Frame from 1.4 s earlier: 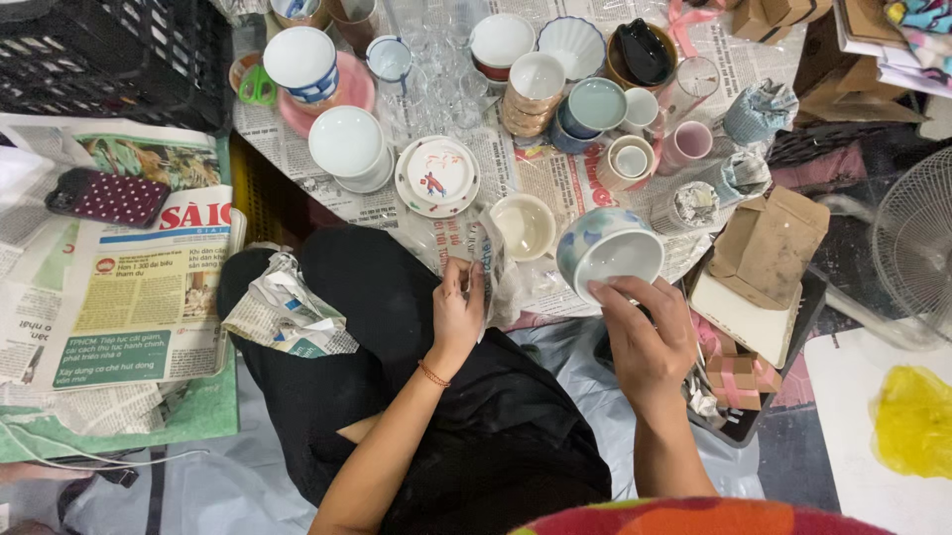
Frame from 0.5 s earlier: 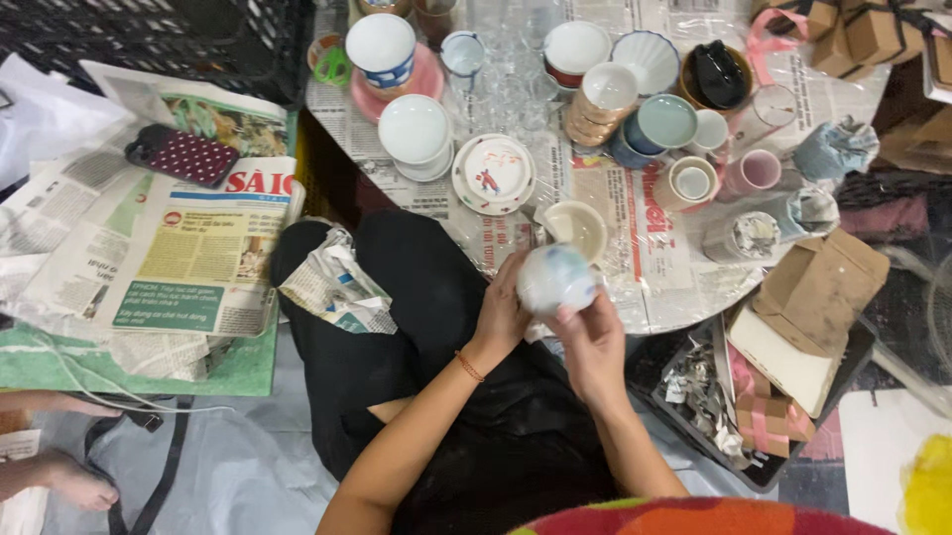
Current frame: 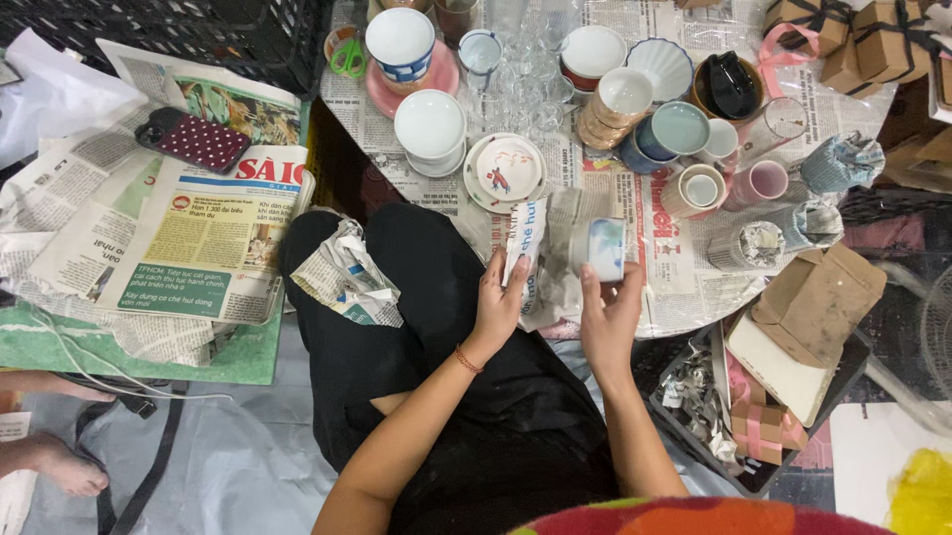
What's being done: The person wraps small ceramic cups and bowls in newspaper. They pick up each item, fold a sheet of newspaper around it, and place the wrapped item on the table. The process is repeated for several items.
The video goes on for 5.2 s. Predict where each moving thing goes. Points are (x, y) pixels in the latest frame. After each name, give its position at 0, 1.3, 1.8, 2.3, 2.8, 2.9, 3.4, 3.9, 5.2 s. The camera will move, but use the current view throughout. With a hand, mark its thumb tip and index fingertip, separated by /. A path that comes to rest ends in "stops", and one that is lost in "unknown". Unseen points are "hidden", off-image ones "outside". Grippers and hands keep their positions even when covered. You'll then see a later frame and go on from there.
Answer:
small white cup with blue pattern: (599, 248) (572, 252) (569, 258) (566, 259) (535, 261) (536, 261) (567, 310) (561, 303) (692, 277)
black-and-white newspaper piece: (544, 256) (553, 218) (536, 205) (529, 182) (557, 178) (564, 183) (470, 241) (454, 233) (600, 226)
left hand: (525, 262)/(527, 252) (559, 297)/(556, 270) (520, 275)/(533, 238) (533, 273)/(535, 239) (543, 293)/(533, 257) (546, 295)/(527, 233) (552, 341)/(571, 239) (541, 338)/(548, 250) (519, 249)/(532, 241)
right hand: (588, 270)/(601, 267) (603, 254)/(567, 255) (616, 254)/(579, 259) (615, 261)/(574, 256) (559, 279)/(534, 298) (563, 296)/(552, 307) (558, 341)/(584, 260) (538, 334)/(565, 259) (728, 279)/(687, 255)

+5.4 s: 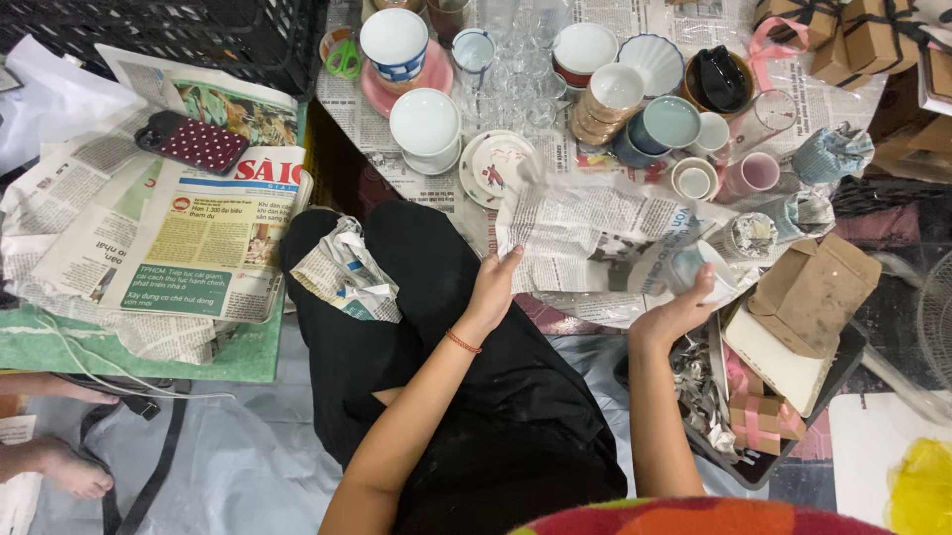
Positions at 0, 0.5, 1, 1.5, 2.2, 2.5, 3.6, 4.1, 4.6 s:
small white cup with blue pattern: (695, 270) (584, 265) (562, 264) (570, 271) (555, 279) (540, 284) hidden (510, 252) (549, 261)
black-and-white newspaper piece: (602, 238) (624, 248) (598, 236) (602, 236) (553, 229) (534, 227) (502, 232) (486, 202) (541, 274)
left hand: (518, 250)/(531, 245) (525, 258)/(542, 262) (524, 261)/(532, 220) (542, 271)/(544, 233) (531, 305)/(542, 265) (533, 303)/(540, 263) (522, 258)/(516, 242) (521, 278)/(512, 252) (532, 322)/(525, 262)
right hand: (712, 269)/(722, 258) (552, 277)/(610, 241) (561, 269)/(601, 241) (544, 277)/(602, 247) (538, 310)/(567, 248) (540, 305)/(561, 244) (516, 306)/(524, 288) (506, 300)/(540, 258) (515, 279)/(571, 239)

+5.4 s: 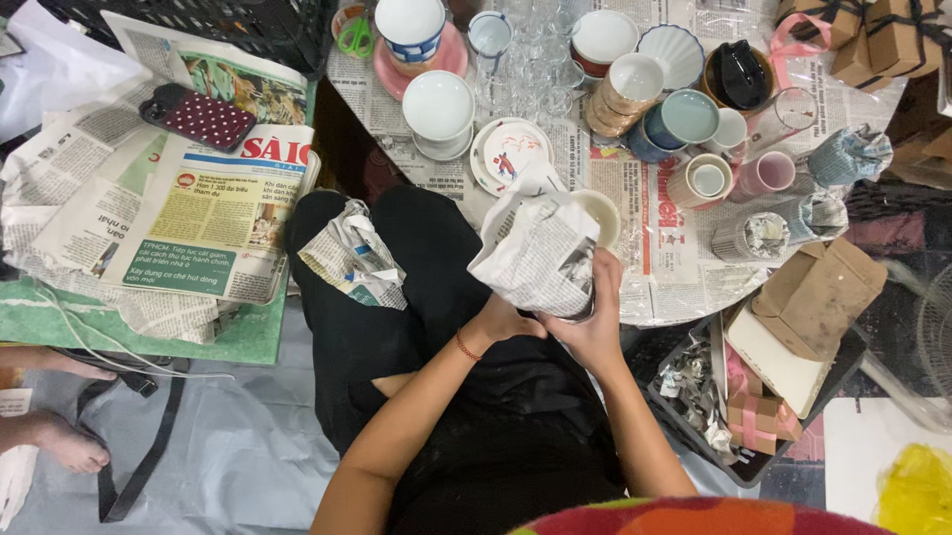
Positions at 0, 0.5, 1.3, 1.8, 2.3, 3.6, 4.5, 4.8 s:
black-and-white newspaper piece: (538, 253) (536, 258) (553, 274) (562, 274) (584, 264) (587, 275) (588, 280) (583, 291)
left hand: (541, 333)/(547, 266) (534, 338)/(545, 299) (544, 340)/(548, 250) (560, 335)/(547, 242) (571, 322)/(567, 280) (574, 279)/(562, 251) (564, 317)/(579, 302) (574, 308)/(576, 299)
right hand: (540, 313)/(585, 252) (540, 325)/(580, 267) (553, 343)/(602, 258) (553, 333)/(589, 262) (566, 319)/(619, 266) (560, 315)/(625, 269) (558, 321)/(616, 269) (550, 324)/(601, 272)

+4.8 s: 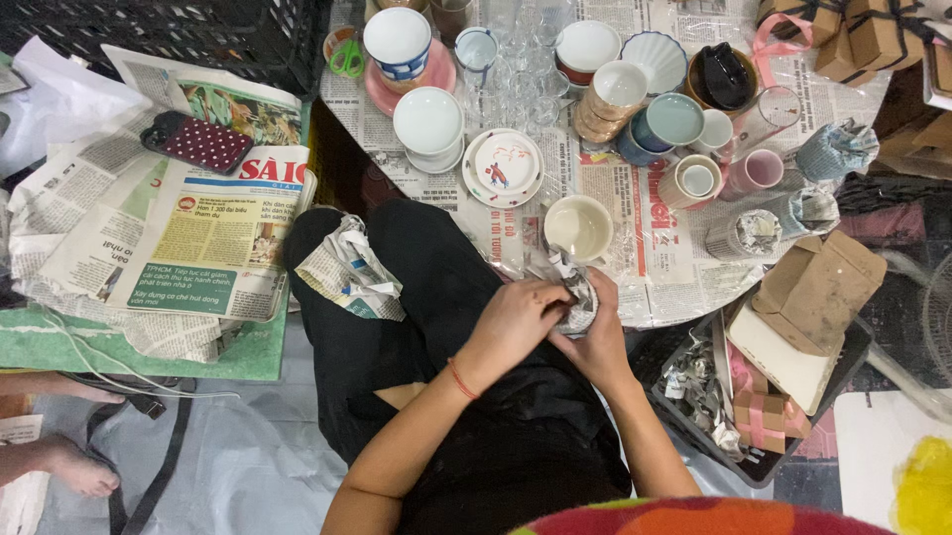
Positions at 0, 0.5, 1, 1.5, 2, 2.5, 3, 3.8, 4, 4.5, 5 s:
black-and-white newspaper piece: (573, 293) (567, 297) (591, 292) (589, 301) (604, 297) (662, 279) (768, 224) (756, 224) stops
left hand: (564, 310)/(566, 301) (558, 294)/(555, 238) (578, 312)/(579, 299) (590, 303)/(587, 294) (614, 317)/(609, 312) (655, 313)/(675, 279) (670, 305)/(696, 275) (658, 305)/(676, 270) (659, 302)/(680, 269) (570, 229)/(586, 180) (315, 279)/(265, 252)
right hand: (544, 328)/(589, 274) (553, 342)/(592, 278) (566, 324)/(612, 264) (562, 328)/(608, 269) (587, 324)/(638, 274) (650, 292)/(700, 265) (743, 224)/(822, 228) (727, 223)/(806, 239) (730, 224)/(813, 240) (565, 237)/(579, 205) (336, 282)/(349, 248)

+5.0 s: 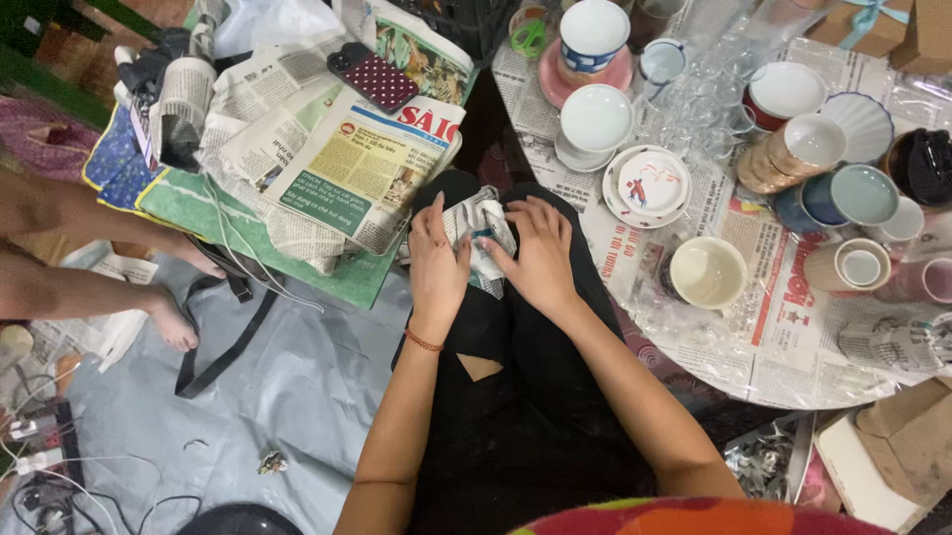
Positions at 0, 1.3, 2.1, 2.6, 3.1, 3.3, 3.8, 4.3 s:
newspaper sheet with red Sai Gon masthead: (479, 238) (558, 189) (578, 242) (631, 258) (638, 251) (632, 233) (623, 220) (742, 135)
left hand: (469, 233)/(438, 192) (465, 232)/(451, 221) (478, 212)/(451, 151) (595, 236)/(603, 182) (583, 253)/(606, 218) (581, 262)/(602, 211) (606, 243)/(646, 179) (741, 125)/(797, 68)
right hand: (487, 243)/(509, 216) (653, 197)/(663, 209) (690, 264)/(698, 270) (750, 274)/(755, 277) (717, 285)/(831, 270) (701, 300)/(784, 265) (740, 253)/(741, 228) (915, 130)/(943, 99)

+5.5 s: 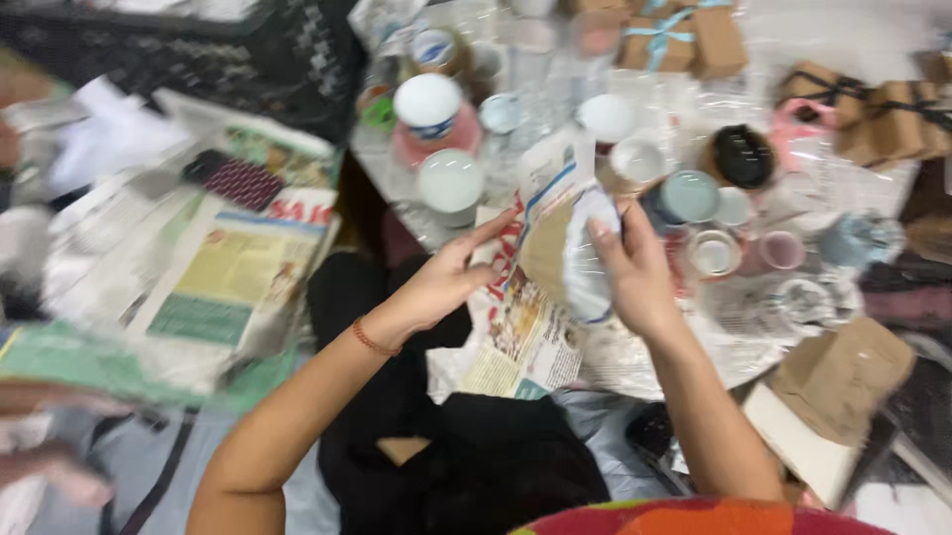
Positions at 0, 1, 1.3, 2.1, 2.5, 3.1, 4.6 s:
newspaper sheet with red Sai Gon masthead: (528, 282) (451, 304) (450, 300) (438, 306) (439, 316) (434, 326) (489, 334)
fluted white bowl with blue rim: (577, 253) (455, 335) (453, 330) (461, 320) (452, 329) hidden hidden
left hand: (494, 280)/(517, 216) (420, 354)/(391, 299) (471, 398)/(445, 353) (434, 373)/(439, 350) (438, 372)/(439, 356) (409, 389)/(417, 350) (443, 327)/(444, 318)
right hand: (600, 226)/(597, 206) (469, 310)/(479, 300) (468, 311)/(476, 301) (507, 317)/(505, 306) (454, 356)/(452, 341) (446, 360)/(446, 337) (519, 361)/(554, 314)

